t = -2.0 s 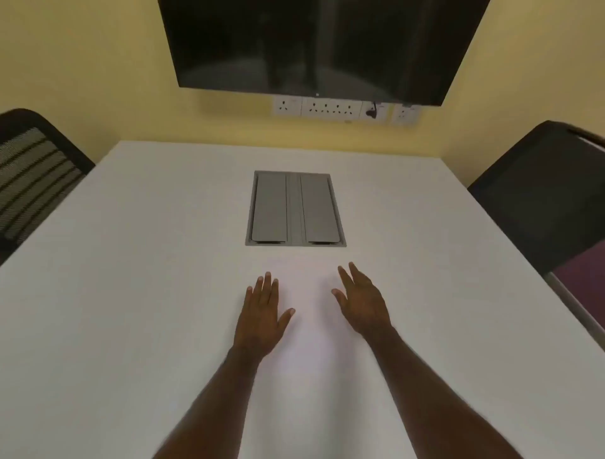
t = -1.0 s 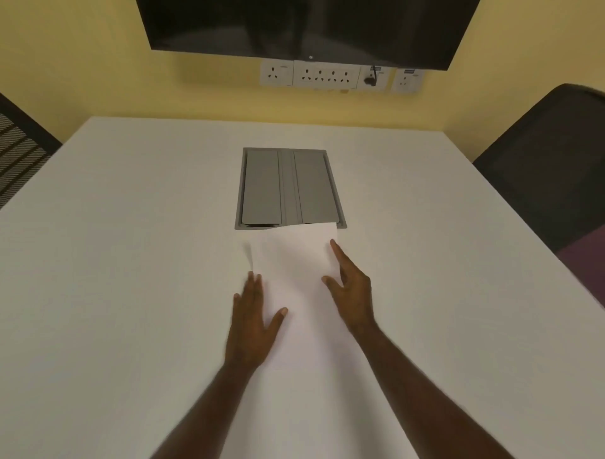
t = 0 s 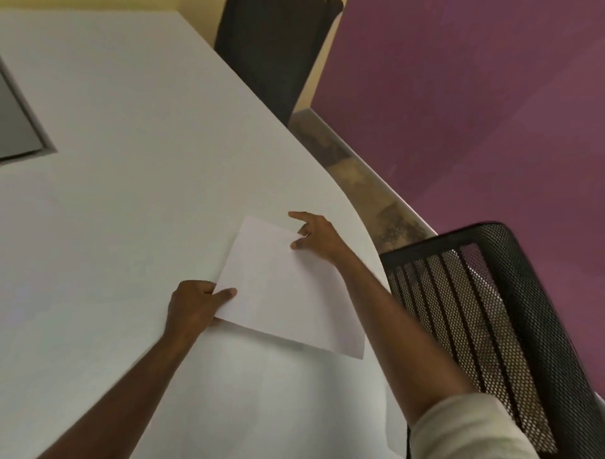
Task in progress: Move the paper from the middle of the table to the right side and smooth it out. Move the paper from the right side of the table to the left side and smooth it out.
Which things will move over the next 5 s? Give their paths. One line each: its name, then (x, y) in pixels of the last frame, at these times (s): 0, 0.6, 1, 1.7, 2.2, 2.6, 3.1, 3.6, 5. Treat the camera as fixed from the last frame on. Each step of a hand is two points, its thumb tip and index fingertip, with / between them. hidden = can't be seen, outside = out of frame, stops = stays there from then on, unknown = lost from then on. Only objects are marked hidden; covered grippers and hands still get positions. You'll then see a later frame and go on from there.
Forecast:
white paper sheet: (288, 286) (280, 297) (280, 301) (274, 306) hidden hidden hidden hidden hidden
white paper sheet: (26, 237) (26, 237) (26, 237) (26, 237) (26, 237) (26, 237) (29, 251) outside outside
left hand: (235, 291)/(222, 308) (248, 310)/(227, 324) (254, 313)/(229, 315) (245, 315)/(224, 322) outside outside outside outside outside
right hand: (292, 251)/(290, 217) (296, 268)/(303, 242) (296, 269)/(304, 245) (300, 255)/(303, 242) (119, 202)/(113, 186) (29, 198)/(27, 175) (25, 204)/(17, 188) outside outside

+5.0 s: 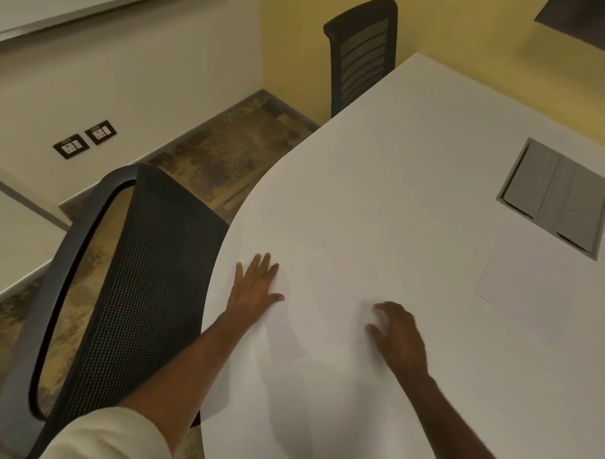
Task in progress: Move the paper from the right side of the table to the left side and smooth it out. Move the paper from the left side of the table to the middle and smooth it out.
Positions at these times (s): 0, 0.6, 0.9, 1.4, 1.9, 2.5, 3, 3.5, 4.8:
left hand: (282, 293)/(274, 261) (293, 312)/(277, 271) (294, 316)/(277, 273) (298, 290)/(283, 251) (289, 219)/(276, 159) (158, 393)/(15, 175) unknown
right hand: (370, 328)/(377, 310) (345, 337)/(357, 311) (346, 338)/(357, 312) (368, 315)/(387, 289) (414, 240)/(462, 191) unknown

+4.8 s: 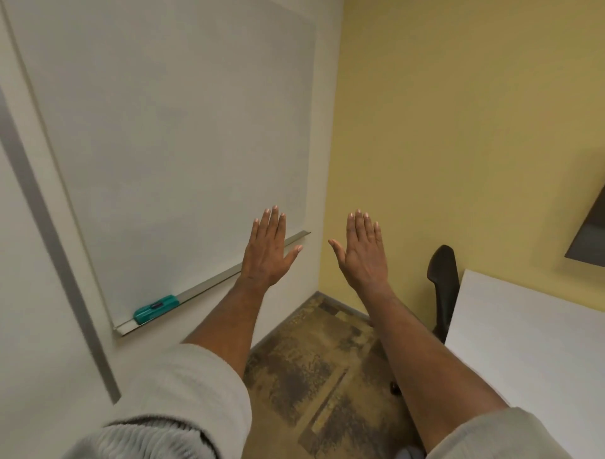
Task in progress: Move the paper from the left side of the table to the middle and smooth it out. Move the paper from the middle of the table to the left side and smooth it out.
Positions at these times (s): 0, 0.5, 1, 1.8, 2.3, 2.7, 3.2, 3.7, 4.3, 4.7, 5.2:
white paper sheet: outside outside outside outside outside outside outside outside outside outside (537, 323)
left hand: (299, 241)/(279, 212) (340, 204)/(333, 180) (430, 206)/(427, 186) (577, 259)/(593, 247) outside outside outside outside outside outside (513, 320)/(522, 310)
right hand: (333, 238)/(354, 214) (365, 208)/(386, 195) (457, 214)/(480, 205) outside outside outside outside outside outside outside (574, 334)/(582, 337)

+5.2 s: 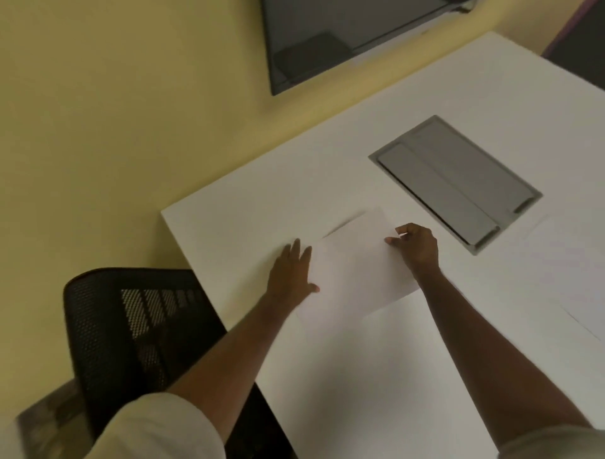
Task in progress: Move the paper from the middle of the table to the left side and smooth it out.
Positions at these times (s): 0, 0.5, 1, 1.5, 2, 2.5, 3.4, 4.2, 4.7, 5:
white paper sheet: (350, 273) (319, 289) (324, 290) (343, 321) hidden hidden hidden hidden hidden hidden
left hand: (317, 286)/(305, 245) (309, 313)/(291, 271) (314, 302)/(293, 263) (366, 240)/(330, 199) (550, 244)/(521, 158) outside unknown
right hand: (385, 240)/(392, 235) (335, 293)/(343, 266) (337, 282)/(346, 261) (398, 239)/(446, 211) (601, 277)/outside outside unknown

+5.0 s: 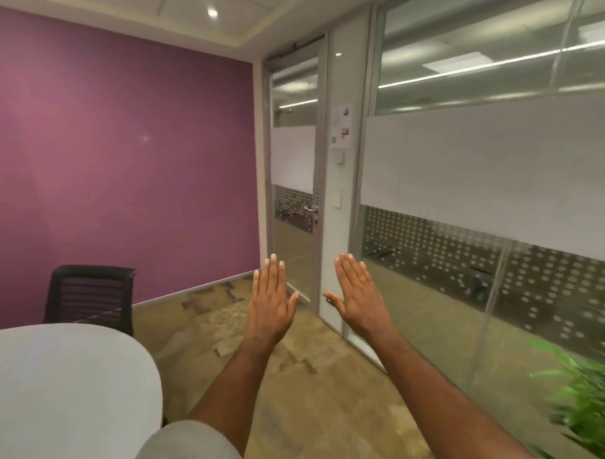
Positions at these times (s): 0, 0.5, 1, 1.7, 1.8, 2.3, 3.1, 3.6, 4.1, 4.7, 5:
left hand: (296, 290)/(278, 263) (242, 246)/(229, 229) (208, 229)/(195, 215) (182, 214)/(170, 204) (175, 214)/(163, 205) (133, 205)/(121, 197) (58, 207)/(38, 201) outside outside outside outside
right hand: (326, 291)/(339, 257) (263, 242)/(275, 223) (225, 226)/(235, 212) (194, 212)/(200, 203) (187, 211)/(192, 203) (144, 205)/(147, 197) (69, 203)/(64, 196) outside outside outside outside

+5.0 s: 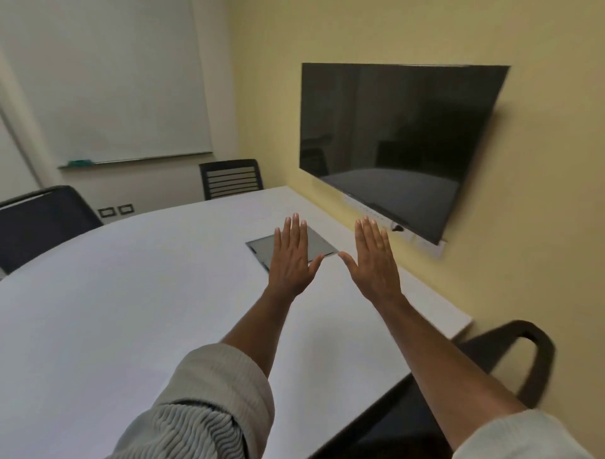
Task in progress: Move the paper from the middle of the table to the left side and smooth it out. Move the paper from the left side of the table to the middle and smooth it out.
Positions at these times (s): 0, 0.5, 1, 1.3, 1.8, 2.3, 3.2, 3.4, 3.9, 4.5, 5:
white paper sheet: hidden (223, 268) (223, 268) (223, 268) (223, 268) (222, 265) (225, 232) (254, 224) (352, 259) (366, 328) (359, 331)
left hand: (323, 250)/(302, 221) (225, 254)/(205, 236) (205, 264)/(189, 257) (205, 267)/(190, 269) (205, 277)/(191, 271) (205, 277)/(190, 271) (200, 219)/(199, 215) (228, 211)/(230, 213) (322, 253)/(317, 256) (335, 311)/(331, 311) (352, 322)/(335, 307)
right hand: (341, 252)/(359, 224) (252, 246)/(262, 226) (233, 251)/(239, 238) (238, 259)/(242, 249) (238, 258)/(243, 250) (238, 260)/(238, 257) (237, 214)/(233, 211) (280, 203)/(280, 205) (365, 234)/(368, 237) (366, 301)/(370, 301) (359, 326)/(358, 308)

